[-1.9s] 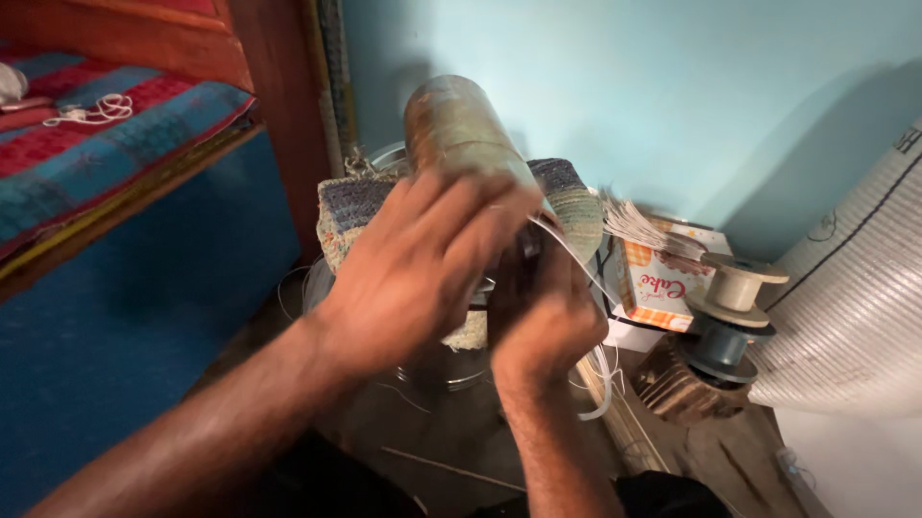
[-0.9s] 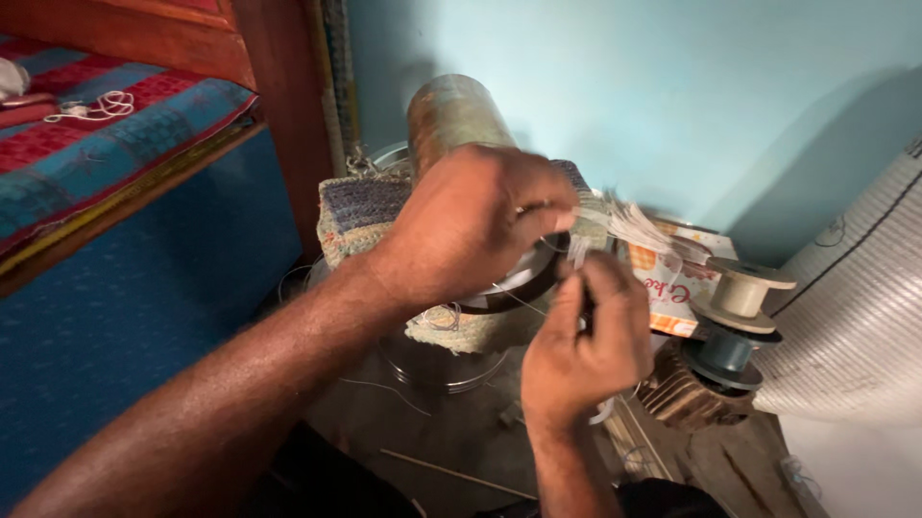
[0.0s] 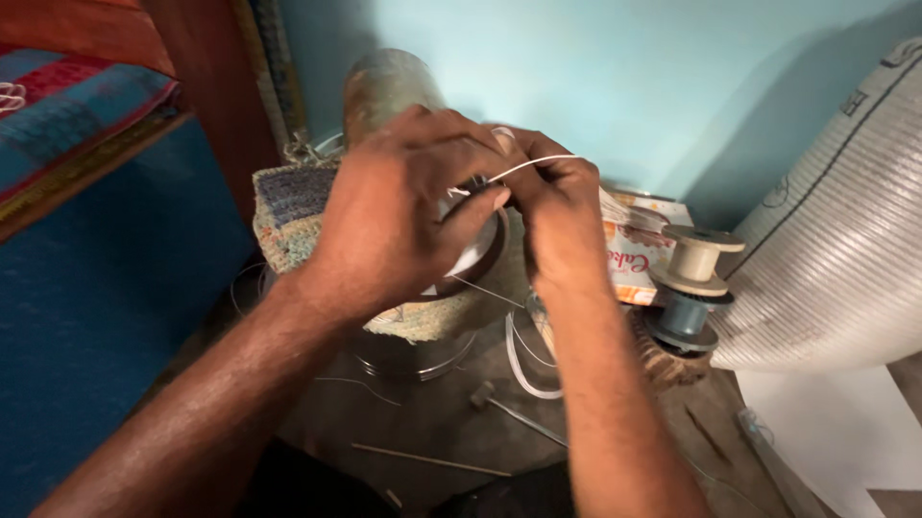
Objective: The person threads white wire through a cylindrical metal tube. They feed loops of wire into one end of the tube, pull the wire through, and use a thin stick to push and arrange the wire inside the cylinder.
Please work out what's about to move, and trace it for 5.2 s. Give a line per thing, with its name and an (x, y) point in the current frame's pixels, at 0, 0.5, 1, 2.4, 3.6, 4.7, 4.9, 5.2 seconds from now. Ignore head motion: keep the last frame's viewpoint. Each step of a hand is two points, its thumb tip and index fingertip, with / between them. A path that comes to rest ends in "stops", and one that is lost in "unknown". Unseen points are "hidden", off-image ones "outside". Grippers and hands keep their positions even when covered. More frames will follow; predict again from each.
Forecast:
coil of white wire: (534, 353) (549, 341) (549, 327) outside (585, 509) outside outside (526, 496)
left hand: (504, 199)/(508, 165) (517, 434)/(516, 414) (489, 432)/(481, 423) (529, 487)/(530, 476) (491, 484)/(494, 394) (512, 454)/(518, 449) (509, 449)/(520, 446) (478, 415)/(478, 450)
right hand: (504, 149)/(486, 143) (584, 392)/(579, 398) (578, 341)/(574, 341) (651, 482)/(656, 497) (633, 493)/(623, 503) (561, 459)/(547, 425) (550, 465)/(554, 449) (627, 481)/(627, 462)

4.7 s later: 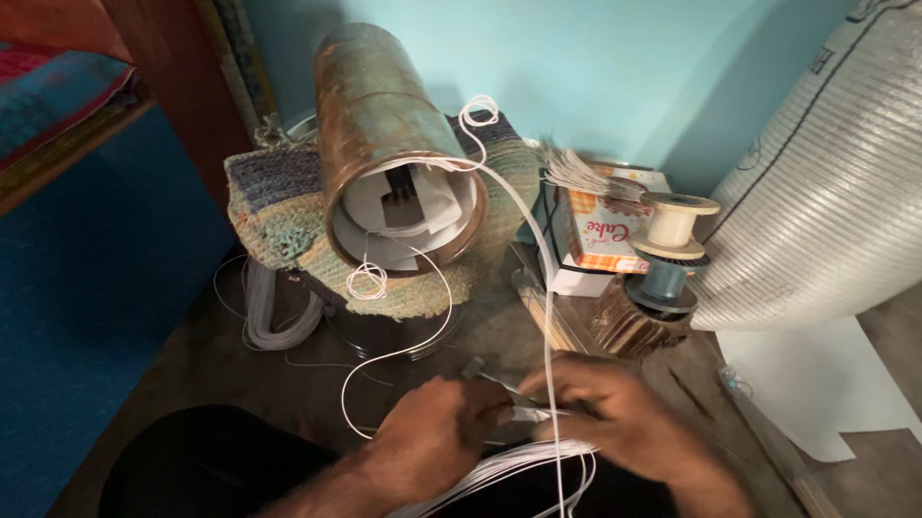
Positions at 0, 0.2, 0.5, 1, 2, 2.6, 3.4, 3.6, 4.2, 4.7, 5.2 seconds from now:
coil of white wire: (504, 453) (508, 459) (483, 438) (475, 465) (495, 404) (476, 433) (488, 449) (483, 449) (490, 476) (484, 486) (502, 491)
left hand: (499, 418)/(504, 414) (495, 414)/(506, 410) (463, 383)/(466, 417) (516, 425)/(506, 438) (395, 357)/(405, 366) (405, 385)/(414, 413) (364, 335)/(362, 338) (388, 316)/(396, 313) (474, 500)/(461, 471) (429, 401)/(457, 403) (321, 371)/(321, 341)
right hand: (545, 420)/(531, 389) (535, 426)/(539, 411) (608, 434)/(608, 418) (553, 449)/(542, 487) (592, 423)/(571, 438) (546, 422)/(535, 431) (523, 431)/(528, 455) (491, 412)/(507, 440) (510, 457)/(465, 380) (532, 440)/(510, 406) (601, 426)/(550, 383)

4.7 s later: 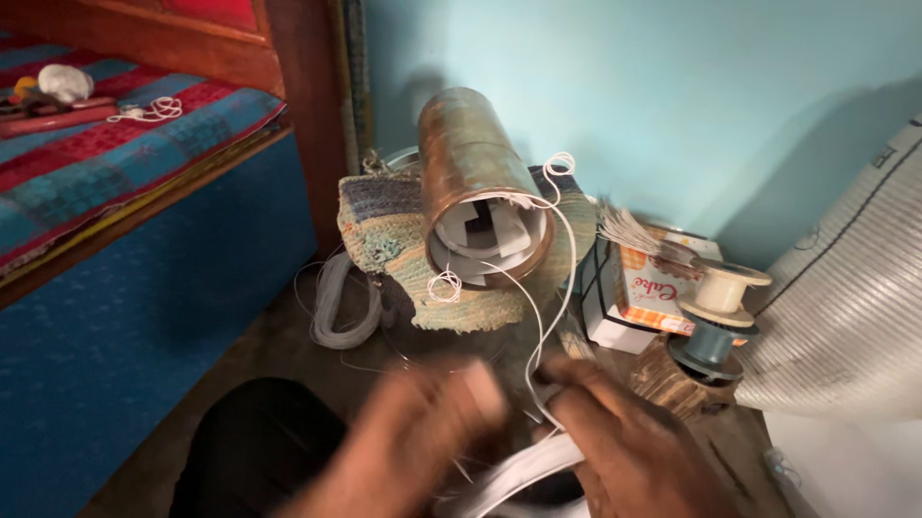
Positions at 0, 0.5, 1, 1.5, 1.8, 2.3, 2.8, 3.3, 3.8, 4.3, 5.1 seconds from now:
coil of white wire: (526, 478) (543, 479) (472, 434) (485, 427) (477, 418) (493, 393) (475, 354) (475, 368) (495, 368) (477, 376) (466, 394)
left hand: (496, 388)/(514, 398) (427, 342)/(428, 322) (467, 426)/(443, 407) (469, 382)/(474, 399) (473, 373)/(444, 381) (523, 387)/(529, 338) (404, 214)/(457, 212) (410, 238)/(451, 260) (404, 224)/(421, 262) (408, 222)/(420, 264) (443, 246)/(437, 269)
right hand: (571, 448)/(556, 412) (636, 441)/(595, 393) (511, 397)/(506, 359) (506, 387)/(508, 344) (498, 379)/(505, 371) (540, 307)/(534, 321) (506, 444)/(523, 364) outside/(428, 485) (476, 449)/(566, 421) (486, 460)/(578, 418) (485, 492)/(537, 478)

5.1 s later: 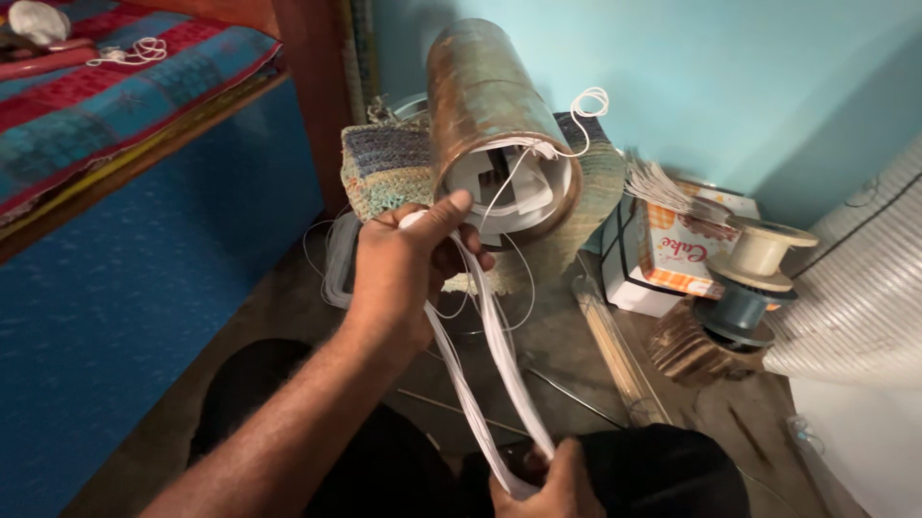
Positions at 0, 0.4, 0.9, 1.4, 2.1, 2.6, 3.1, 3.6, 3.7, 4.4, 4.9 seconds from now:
coil of white wire: (483, 360) (473, 361) (472, 365) (461, 360) (475, 373) (499, 367) (496, 379) (467, 404) (467, 397) (501, 409) (488, 368)
left hand: (456, 201)/(450, 228) (461, 211)/(466, 231) (475, 249)/(479, 263) (481, 261)/(475, 274) (483, 275)/(480, 274) (477, 242)/(484, 251) (518, 287)/(502, 277) (487, 288)/(491, 305) (488, 294)/(490, 309) (527, 349)/(494, 395) (481, 252)/(500, 297)
right hand: (501, 454)/(554, 441) (492, 444)/(520, 414) (502, 379)/(520, 352) (503, 412)/(495, 430) (530, 432)/(516, 452) (443, 435)/(479, 378) (450, 448)/(464, 420) (487, 402)/(513, 352) (498, 394)/(518, 352) (545, 346)/(507, 330) (559, 278)/(523, 276)

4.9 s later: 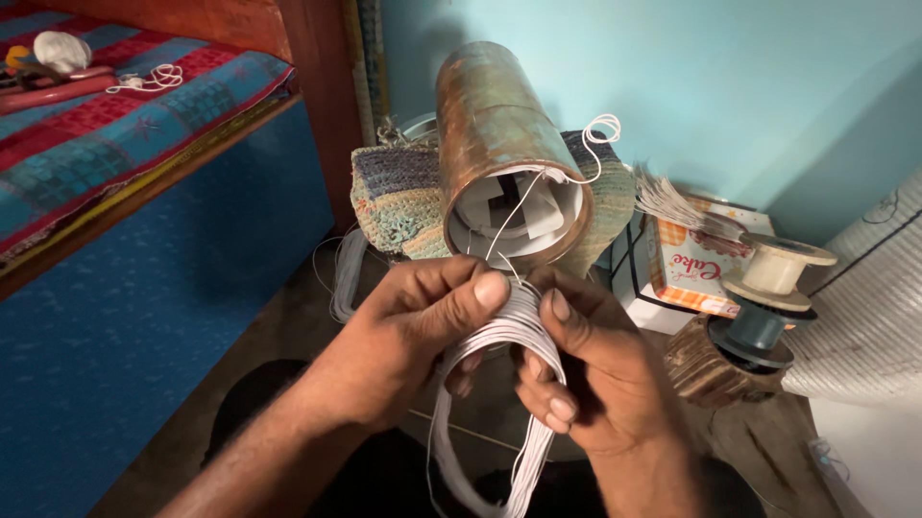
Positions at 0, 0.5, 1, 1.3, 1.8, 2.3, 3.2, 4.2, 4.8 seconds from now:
coil of white wire: (497, 396) (505, 396) (496, 400) (501, 394) (483, 394) (498, 387) (608, 382) (551, 373) (484, 351)
left hand: (490, 280)/(509, 325) (526, 284)/(499, 304) (508, 298)/(515, 359) (499, 353)/(495, 366) (504, 325)/(516, 346) (477, 282)/(501, 318) (435, 275)/(458, 321) (461, 381)/(490, 318) (462, 279)/(453, 252)
right hand: (569, 304)/(533, 302) (579, 288)/(547, 282) (569, 310)/(529, 335) (551, 338)/(534, 363) (596, 330)/(589, 323) (579, 356)/(581, 313) (635, 304)/(597, 278) (587, 257)/(571, 236) (557, 230)/(565, 222)

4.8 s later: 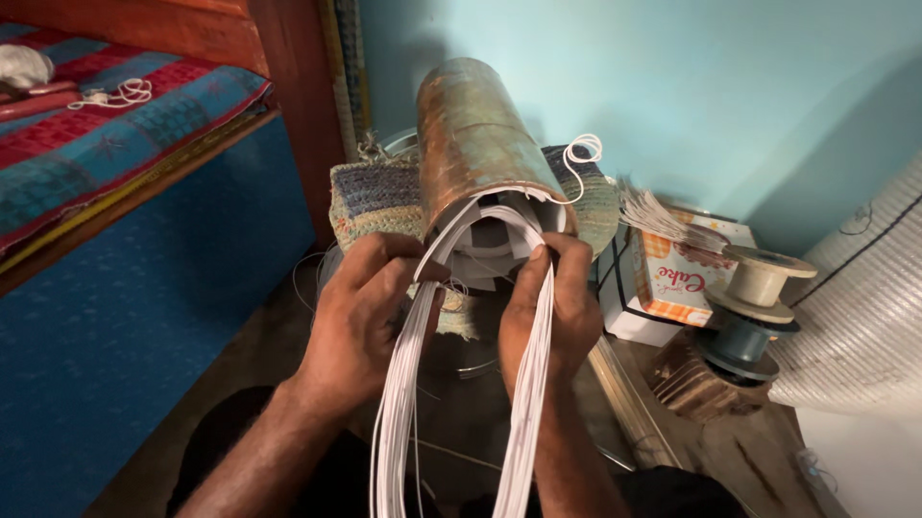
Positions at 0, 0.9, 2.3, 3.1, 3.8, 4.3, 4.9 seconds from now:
coil of white wire: (468, 374) (490, 363) (512, 355) (534, 356) (531, 344) (554, 318) (541, 312)
rusty cylindrical metal tube: (487, 168) (487, 168) (487, 168) (497, 174) (498, 163) (496, 151) (491, 147)
left hand: (444, 300)/(435, 272) (444, 244)/(443, 170) (453, 248)/(448, 180) (459, 217)/(497, 180) (478, 240)/(485, 179) (484, 239)/(478, 178) (479, 240)/(469, 185)
right hand: (541, 248)/(548, 240) (531, 253)/(539, 232) (572, 283)/(566, 268) (554, 307)/(560, 313) (558, 334)/(568, 269) (573, 295)/(567, 280) (531, 351)/(502, 351)

